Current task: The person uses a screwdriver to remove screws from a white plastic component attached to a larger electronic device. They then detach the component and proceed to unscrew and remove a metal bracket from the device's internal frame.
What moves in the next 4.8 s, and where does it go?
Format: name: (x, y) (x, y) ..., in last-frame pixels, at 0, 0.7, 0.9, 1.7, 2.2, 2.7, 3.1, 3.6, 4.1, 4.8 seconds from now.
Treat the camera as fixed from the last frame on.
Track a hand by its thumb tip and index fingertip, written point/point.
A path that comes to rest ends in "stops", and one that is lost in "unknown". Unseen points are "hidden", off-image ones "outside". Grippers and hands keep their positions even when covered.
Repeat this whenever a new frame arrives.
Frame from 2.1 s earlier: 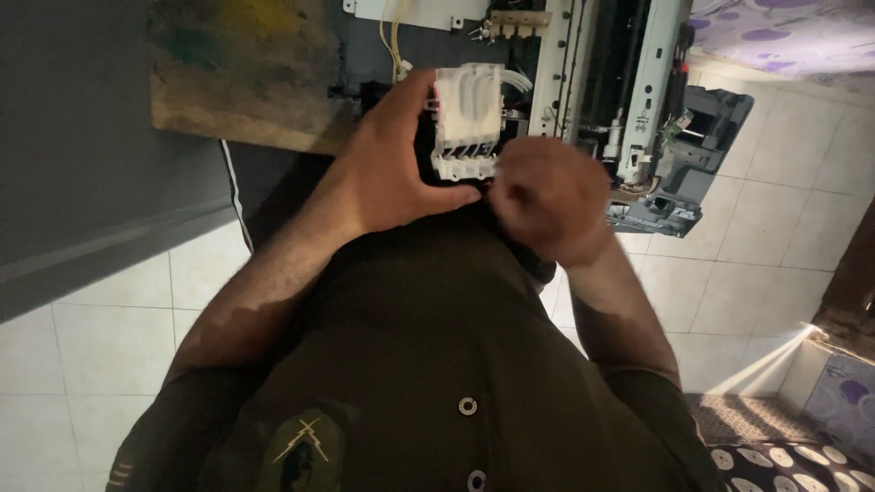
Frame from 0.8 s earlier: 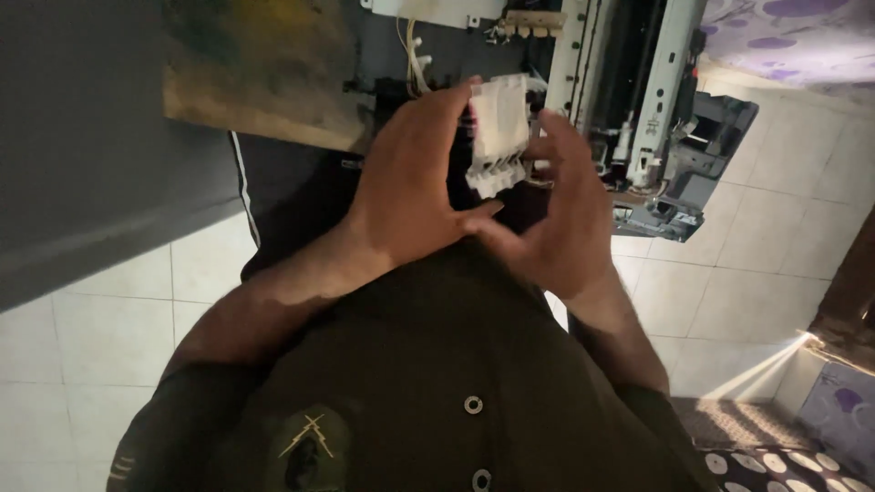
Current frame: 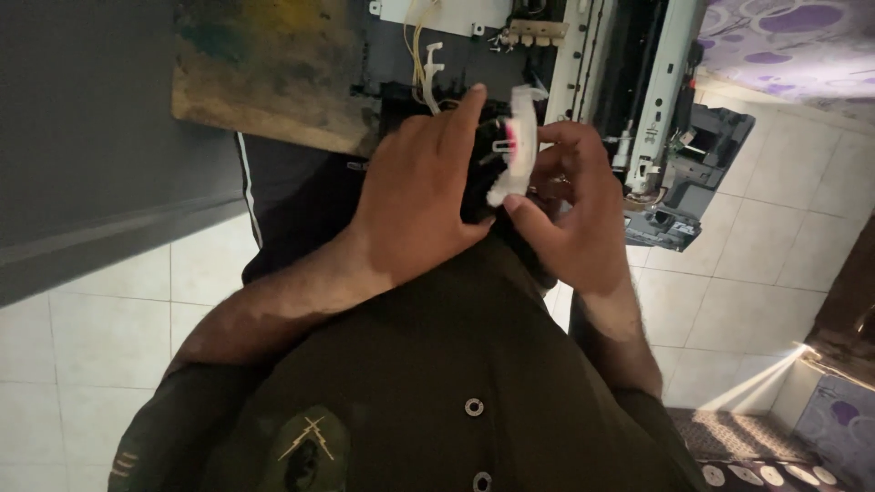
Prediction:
white plastic ink damper assembly with tubes: (518, 146) (511, 155) (473, 146) (455, 149) stops
black print head carriage with colored tabs: (479, 157) (413, 145) (281, 120) (229, 14) (284, 35) (270, 16) (280, 5) outside (284, 14) (303, 20)
left hand: (499, 218)/(478, 89) (421, 217)/(416, 43) (272, 210)/outside (276, 57)/outside (320, 108)/outside (337, 96)/outside (325, 92)/outside (336, 68)/outside (339, 114)/(284, 19) (310, 81)/outside
right hand: (508, 195)/(536, 141) (519, 204)/(545, 126) (466, 201)/(513, 117) (486, 210)/(510, 128) (686, 108)/(713, 86) (674, 90)/(688, 67) (688, 102)/(694, 78) (679, 83)/(683, 70) (714, 84)/(694, 78) (664, 108)/(668, 91)

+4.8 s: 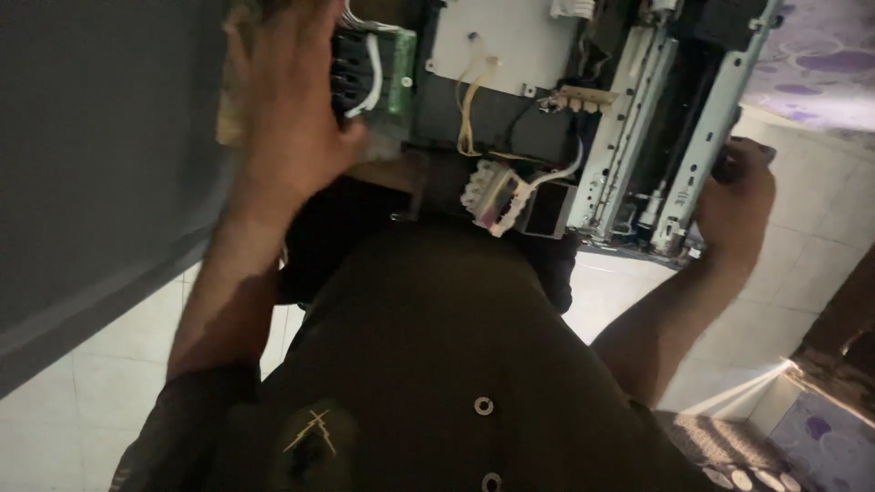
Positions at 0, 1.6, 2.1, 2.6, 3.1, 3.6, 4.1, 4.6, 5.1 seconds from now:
black print head carriage with colored tabs: (361, 71) hidden (338, 71) (308, 19) outside stops
red and black multi-bit screwdriver: hidden (474, 27) (717, 128) (762, 200) (815, 230) (785, 221) (721, 285) (745, 274) (733, 272)
printer chassis with metal rails and plate: (585, 96) (585, 96) (585, 96) (585, 96) (585, 96) (581, 117) (627, 117) (661, 132) (651, 124)
left hand: (359, 122)/outside (414, 79)/(422, 61) (373, 123)/outside (356, 21)/outside (355, 145)/(350, 113) (415, 173)/(421, 177) (486, 230)/(447, 243) (545, 281)/(516, 283) (500, 20)/outside

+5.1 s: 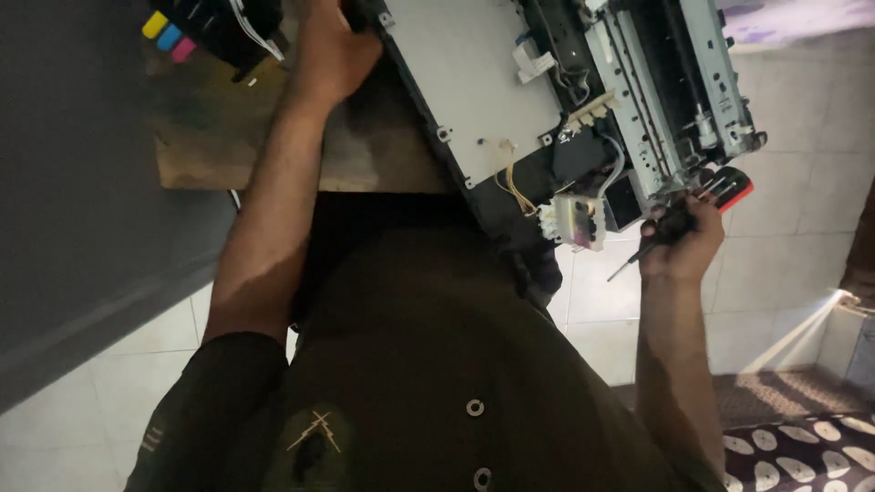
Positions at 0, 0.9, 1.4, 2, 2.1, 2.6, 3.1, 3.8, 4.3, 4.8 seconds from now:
red and black multi-bit screwdriver: (697, 208) (708, 20) (780, 11) (413, 162) (410, 163) (420, 168) stops
printer chassis with metal rails and plate: (567, 85) (493, 90) (479, 79) (469, 75) (472, 81) (478, 79) (477, 88) (479, 90) (481, 88) (486, 84)
left hand: (381, 26)/outside (347, 210)/(300, 125) (289, 227)/(294, 138) (323, 42)/outside (316, 33)/outside (321, 38)/outside (329, 34)/outside (334, 41)/outside (342, 35)/outside (326, 31)/outside
right hand: (686, 202)/(689, 199) outside (737, 38)/outside (418, 200)/(422, 141) (416, 197)/(420, 141) (661, 74)/(697, 52) (690, 69)/(696, 43) (685, 39)/(679, 46) (684, 25)/(675, 44) (688, 0)/(691, 28)

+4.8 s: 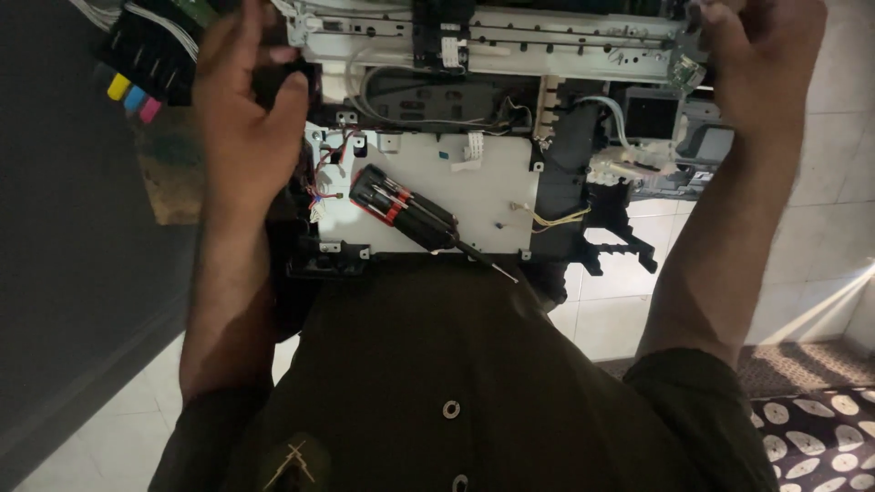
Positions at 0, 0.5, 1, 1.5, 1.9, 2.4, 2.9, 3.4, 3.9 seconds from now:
red and black multi-bit screwdriver: (410, 213) (410, 213) (410, 213) (410, 213) (410, 213) (410, 213) (402, 203) (668, 309) (743, 247)
printer chassis with metal rails and plate: (476, 109) (469, 103) (469, 103) (475, 104) (459, 111) (463, 110) (461, 114) (515, 134) (589, 121)
left hand: (295, 74)/outside (235, 191)/(233, 112) (261, 173)/(252, 139) (286, 115)/(272, 71) (311, 98)/(301, 59) (298, 140)/(292, 103) (258, 210)/(276, 167) (358, 268)/(363, 217) (453, 326)/(475, 245)
right hand: outside/(716, 28) (576, 239)/(585, 210) (640, 117)/(658, 111) (662, 117)/(681, 93) (563, 184)/(582, 142) (470, 273)/(476, 206) (419, 258)/(436, 196) (631, 348)/(622, 299) (713, 237)/(729, 219)

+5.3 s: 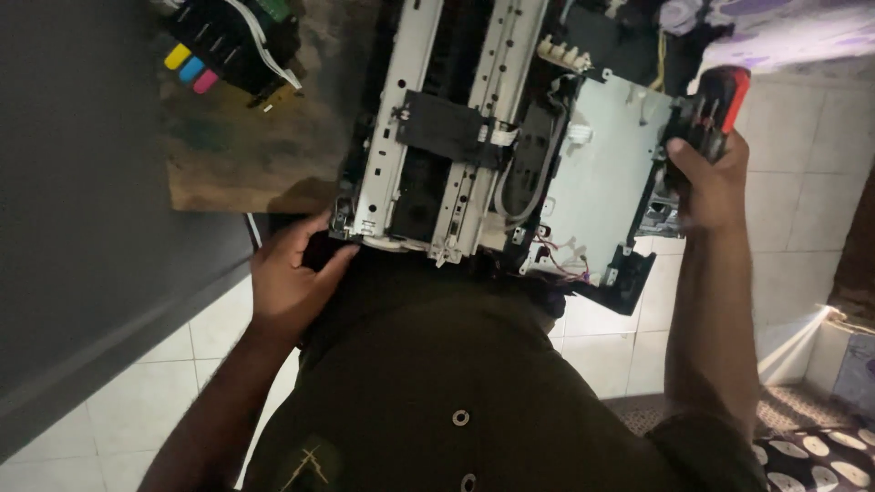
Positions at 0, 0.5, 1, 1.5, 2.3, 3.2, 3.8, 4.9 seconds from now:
red and black multi-bit screwdriver: (711, 120) (669, 81) (670, 80) (781, 193) (623, 177) (528, 216) (508, 219) (544, 225)
printer chassis with metal rails and plate: (526, 130) (493, 121) (489, 119) (488, 145) stops
left hand: (350, 248)/(329, 214) (324, 244)/(301, 222) (312, 265)/(297, 220) (311, 257)/(325, 248) (506, 298)/(508, 245) (514, 326)/(527, 275) (479, 268)/(464, 222) (495, 247)/(489, 250)
right hand: (670, 142)/(692, 147) (633, 105)/(648, 97) (637, 97)/(648, 91) (763, 216)/(741, 173) (544, 205)/(580, 145) (548, 270)/(504, 183) (490, 237)/(492, 186) (500, 237)/(569, 201)

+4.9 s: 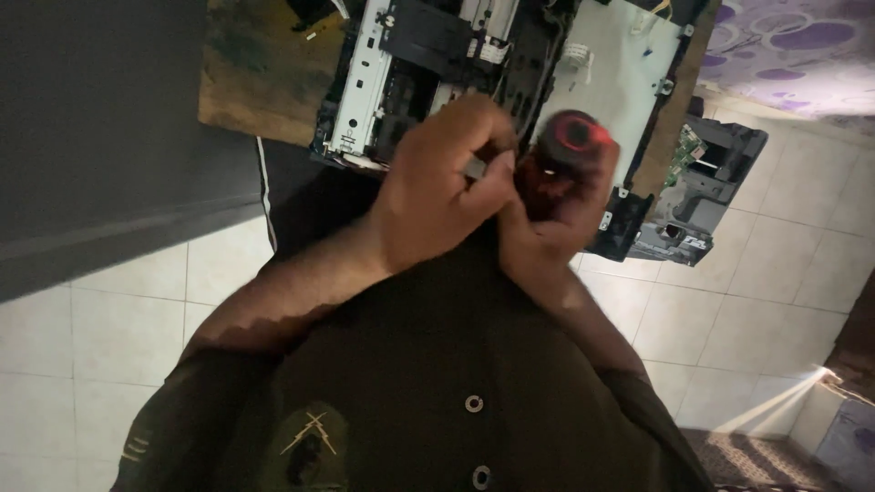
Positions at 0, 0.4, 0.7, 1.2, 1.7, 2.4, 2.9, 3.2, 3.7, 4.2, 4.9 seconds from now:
red and black multi-bit screwdriver: (563, 157) (688, 153) (745, 131) (683, 90) (648, 89) (632, 87) stops
thin translucent plastic strip: hidden hidden hidden hidden hidden hidden hidden hidden (431, 211) (471, 240) hidden
left hand: (510, 159)/(503, 165) (523, 222)/(512, 225) (517, 232)/(513, 208) (474, 216)/(477, 194) (445, 190)/(418, 103) (445, 161)/(434, 157) (443, 198)/(442, 183) (435, 197)/(433, 177) (433, 199)/(429, 197) (424, 224)/(423, 213) (389, 188)/(379, 204)
right hand: (514, 175)/(592, 140) (678, 170)/(692, 130) (732, 146)/(756, 109) (662, 113)/(742, 37) (631, 106)/(723, 35) (603, 115)/(672, 65) (466, 163)/(458, 144) (467, 173)/(477, 189) (434, 224)/(450, 254) (366, 287)/(374, 303) (415, 165)/(420, 205)

